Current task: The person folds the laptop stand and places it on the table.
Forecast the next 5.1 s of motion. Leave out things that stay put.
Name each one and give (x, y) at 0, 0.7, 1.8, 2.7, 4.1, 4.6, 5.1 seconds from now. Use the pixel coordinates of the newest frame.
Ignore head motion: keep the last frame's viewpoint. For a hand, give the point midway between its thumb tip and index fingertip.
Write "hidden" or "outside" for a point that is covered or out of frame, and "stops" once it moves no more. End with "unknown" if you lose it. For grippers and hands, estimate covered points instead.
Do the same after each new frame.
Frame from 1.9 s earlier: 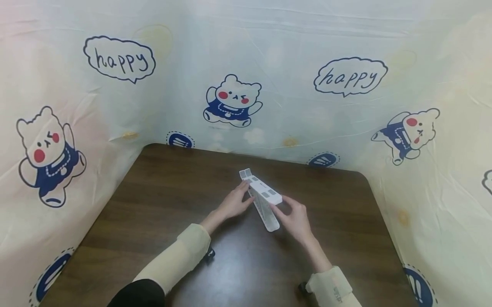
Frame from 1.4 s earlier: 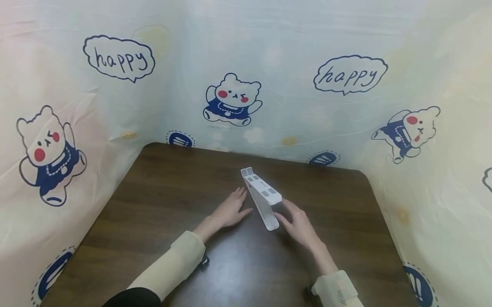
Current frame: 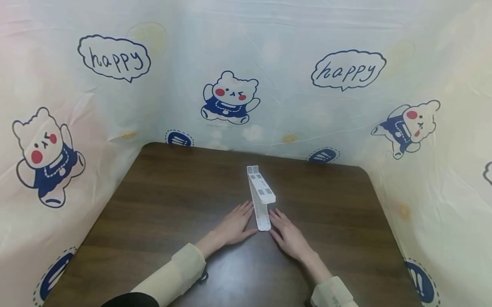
left hand: (249, 219) (247, 221) (242, 212) (251, 197) (255, 176) (255, 170) (256, 164)
right hand: (262, 223) (259, 225) (260, 218) (258, 197) (258, 177) (259, 172) (259, 167)

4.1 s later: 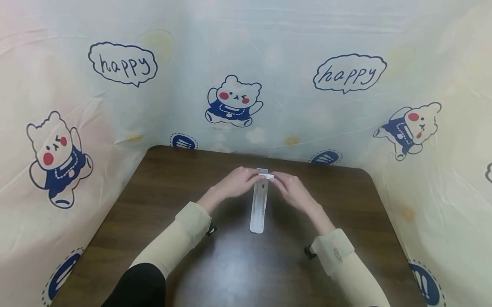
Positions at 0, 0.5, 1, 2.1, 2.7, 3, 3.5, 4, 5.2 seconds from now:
left hand: (259, 177) (258, 171) (259, 166) (260, 160) (258, 160) (250, 165) (250, 182) stops
right hand: (261, 178) (262, 173) (262, 168) (264, 165) (264, 162) (272, 166) (265, 184) (262, 186) (261, 188)

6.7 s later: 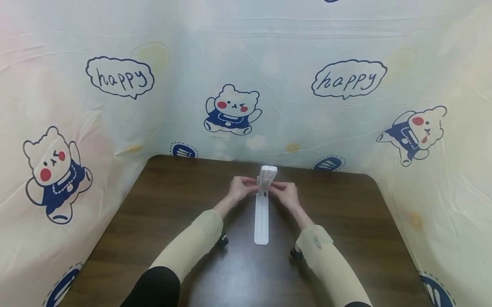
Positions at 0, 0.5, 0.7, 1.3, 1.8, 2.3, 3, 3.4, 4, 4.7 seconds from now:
left hand: (251, 184) (251, 181) (251, 181) (252, 182) (252, 172) (254, 170) (252, 176) (254, 180) (255, 184) (256, 190)
right hand: (262, 184) (262, 183) (262, 183) (264, 184) (271, 174) (266, 172) (265, 176) (265, 180) (264, 183) (264, 191)

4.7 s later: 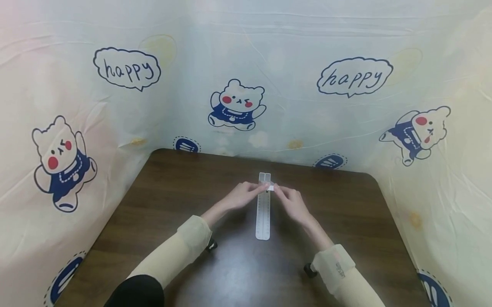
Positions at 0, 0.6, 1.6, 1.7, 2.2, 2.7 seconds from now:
left hand: (259, 185) (257, 191) (255, 200) (255, 202) (252, 211) (251, 217)
right hand: (266, 187) (264, 193) (262, 203) (262, 204) (261, 214) (260, 220)

